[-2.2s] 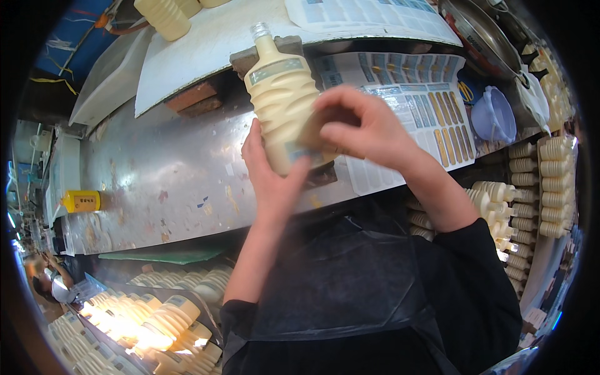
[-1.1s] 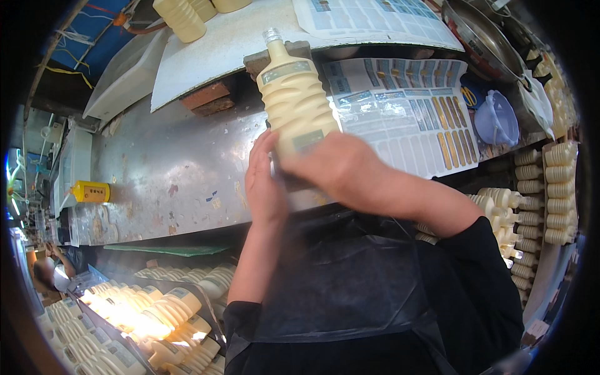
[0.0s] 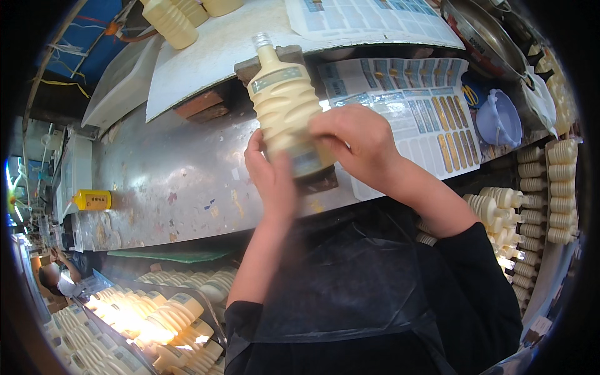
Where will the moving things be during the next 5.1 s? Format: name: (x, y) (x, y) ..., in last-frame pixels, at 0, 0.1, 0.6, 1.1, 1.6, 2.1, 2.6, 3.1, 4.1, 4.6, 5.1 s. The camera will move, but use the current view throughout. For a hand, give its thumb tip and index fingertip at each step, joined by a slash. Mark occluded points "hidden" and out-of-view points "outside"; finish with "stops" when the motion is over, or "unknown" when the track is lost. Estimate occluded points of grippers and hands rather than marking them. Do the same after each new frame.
cream ribbed bottle: (289, 114) (290, 114) (291, 113) (291, 115) (291, 117) (291, 117) (268, 146) outside outside hidden hidden
flat brown scraper: (317, 143) (318, 145) (321, 145) (324, 144) (327, 144) (314, 151) (301, 159) (285, 168) (233, 113) (262, 120) (293, 115)
left hand: (282, 148)/(258, 132) (285, 147)/(261, 130) (273, 149)/(265, 133) (249, 142)/(262, 131) (253, 75)/(253, 61) (265, 43)/(255, 35) (201, 101)/(194, 112) outside unknown
right hand: (325, 139)/(318, 132) (334, 159)/(325, 158) (302, 185)/(299, 177) (298, 187)/(290, 180) (334, 141)/(334, 122) (329, 192)/(317, 184) (331, 216)/(313, 219) (299, 162)/(278, 157) (232, 114)/(221, 107) (255, 116)/(246, 111) (287, 105)/(269, 93)

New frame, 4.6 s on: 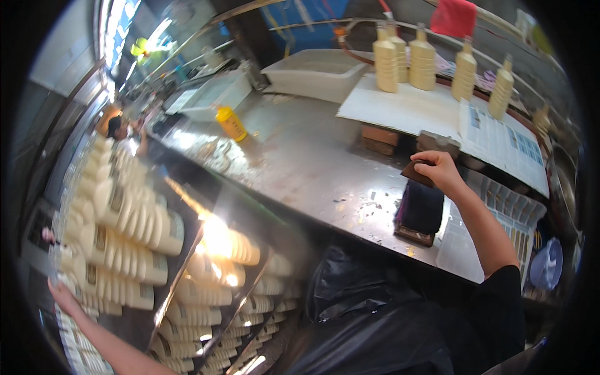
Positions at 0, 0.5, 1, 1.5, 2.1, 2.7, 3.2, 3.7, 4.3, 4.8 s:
cream ribbed bottle: (385, 64) (385, 64) (385, 64) (390, 64) (426, 190) (428, 190) (422, 191) (419, 193) (426, 190) (423, 188)
flat brown scraper: (417, 172) (438, 181) (470, 214) (471, 208) (446, 236) (532, 228) hidden hidden hidden (515, 247)
right hand: (416, 167)/(411, 160) (440, 173)/(432, 159) (475, 215)/(467, 197) (477, 209)/(470, 193) (434, 210)/(443, 185) (539, 199)/(537, 199) unknown

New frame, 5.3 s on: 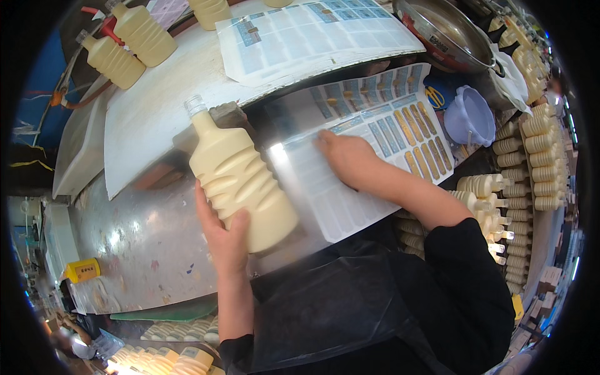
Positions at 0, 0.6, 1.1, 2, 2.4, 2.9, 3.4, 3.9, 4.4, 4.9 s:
flat brown scraper: hidden hidden (393, 240) hidden hidden hidden (296, 170) (287, 183) (291, 176) (299, 168)
long blue-grey label strip: (305, 142) (340, 197) (351, 215) (215, 161) (218, 157) (230, 155) (227, 157) stops
left hand: (242, 209)/(201, 179) (245, 203)/(204, 174) (241, 198)/(207, 172) (208, 156)/(207, 153) (211, 158)/(205, 156) (199, 163)/(203, 158) (196, 163)/(204, 151) (196, 162)/(205, 149) (192, 168)/(207, 150) (190, 167)/(213, 147)
right hand: (335, 154)/(323, 143) (358, 230)/(352, 204) (366, 220)/(366, 217) (270, 134)/(239, 142) (250, 141)/(258, 131) (280, 124)/(263, 123) (244, 136)/(235, 133) (239, 146)/(233, 135) (243, 135)/(238, 132) (255, 124)/(244, 125)

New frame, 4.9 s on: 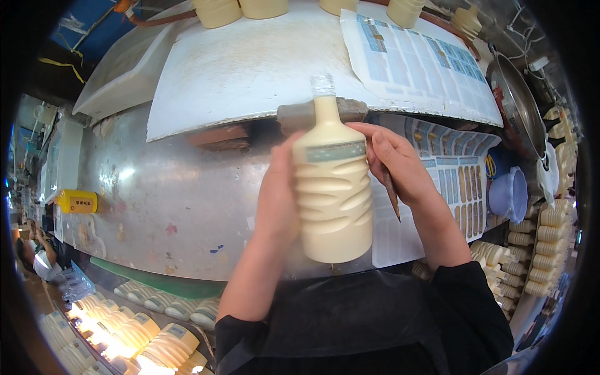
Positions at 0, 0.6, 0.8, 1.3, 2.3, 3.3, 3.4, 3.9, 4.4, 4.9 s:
flat brown scraper: (391, 192) (381, 198) (381, 197) (395, 201) (383, 206) (387, 198) (385, 200) (379, 202) (377, 202) (322, 105)
long blue-grey label strip: (335, 152) (338, 152) (338, 152) (345, 153) (323, 154) (321, 154) (321, 154) (323, 153) (327, 152) (329, 151)
left hand: (281, 145)/(306, 133) (312, 144)/(316, 134) (308, 145)/(313, 133) (352, 190)/(300, 142) (319, 173)/(285, 136) (275, 150)/(291, 133) (275, 149)/(291, 133) (284, 146)/(296, 132) (295, 145)/(303, 132) (301, 139)/(309, 132)
right hand: (368, 132)/(347, 126) (351, 145)/(347, 130) (351, 144)/(345, 131) (372, 145)/(353, 141) (363, 148)/(346, 132) (360, 138)/(339, 129) (360, 139)/(339, 129) (353, 141)/(341, 129) (354, 139)/(342, 131) (334, 111)/(340, 82)

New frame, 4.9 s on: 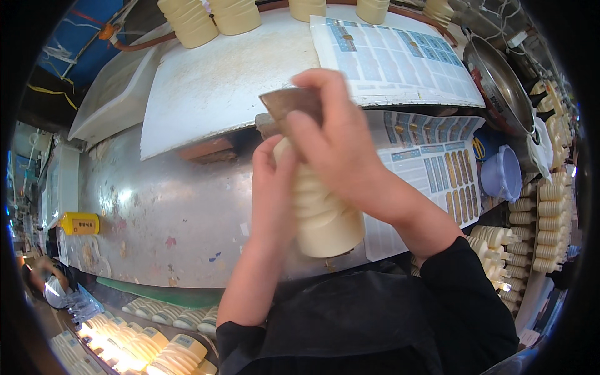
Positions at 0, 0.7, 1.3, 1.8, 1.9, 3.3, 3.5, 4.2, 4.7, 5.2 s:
flat brown scraper: (291, 111) (331, 111) (275, 108) (342, 110) (345, 105) (333, 109) (336, 111) (331, 109) (412, 106) (433, 90)
left hand: (279, 145)/(287, 138) (268, 153)/(283, 140) (267, 150)/(290, 137) (280, 154)/(282, 142) (275, 155)/(279, 142) (287, 169)/(261, 141) (326, 194)/(282, 151) (326, 201)/(273, 159) (315, 218)/(267, 177) (316, 216)/(266, 176)
right hand: (302, 115)/(305, 87) (339, 102)/(335, 79) (288, 127)/(284, 93) (347, 106)/(348, 83) (351, 102)/(351, 80) (340, 106)/(341, 82) (343, 105)/(342, 82) (341, 106)/(342, 86) (415, 76)/(409, 75) (433, 64)/(427, 59)

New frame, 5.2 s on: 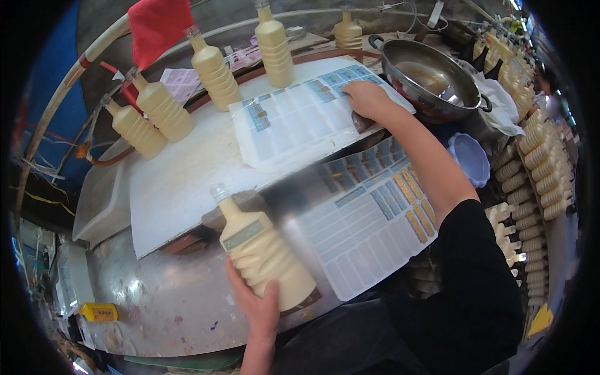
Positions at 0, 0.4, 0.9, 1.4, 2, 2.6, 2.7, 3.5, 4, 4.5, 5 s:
flat brown scraper: (362, 121) (382, 164) (383, 187) (363, 239) (331, 301) (336, 299) (333, 300) (331, 301) (311, 259) (300, 312) (297, 276)
long blue-grey label strip: (244, 234) (242, 236) (245, 224) stops
blue barcode label: (343, 90) (358, 118) (353, 158) (282, 290) (284, 289) (285, 289) (284, 289) (283, 290) (285, 288) stops
left hand: (272, 280)/(229, 257) (271, 283)/(230, 258) (282, 298)/(242, 274) (274, 285)/(244, 268) (281, 289)/(244, 271) (274, 291)/(244, 270) (276, 292)/(246, 270) (278, 291)/(246, 270) (277, 290)/(244, 269) (276, 290)/(245, 269) (279, 280)/(241, 266)
right hand: (352, 96)/(346, 93) (376, 132)/(366, 119) (359, 161)/(357, 158) (309, 289)/(294, 291) (295, 283)/(300, 247) (293, 282)/(301, 249) (293, 283)/(300, 250) (292, 284)/(302, 248) (304, 251)/(296, 244) (316, 312)/(304, 315) (296, 273)/(289, 260)

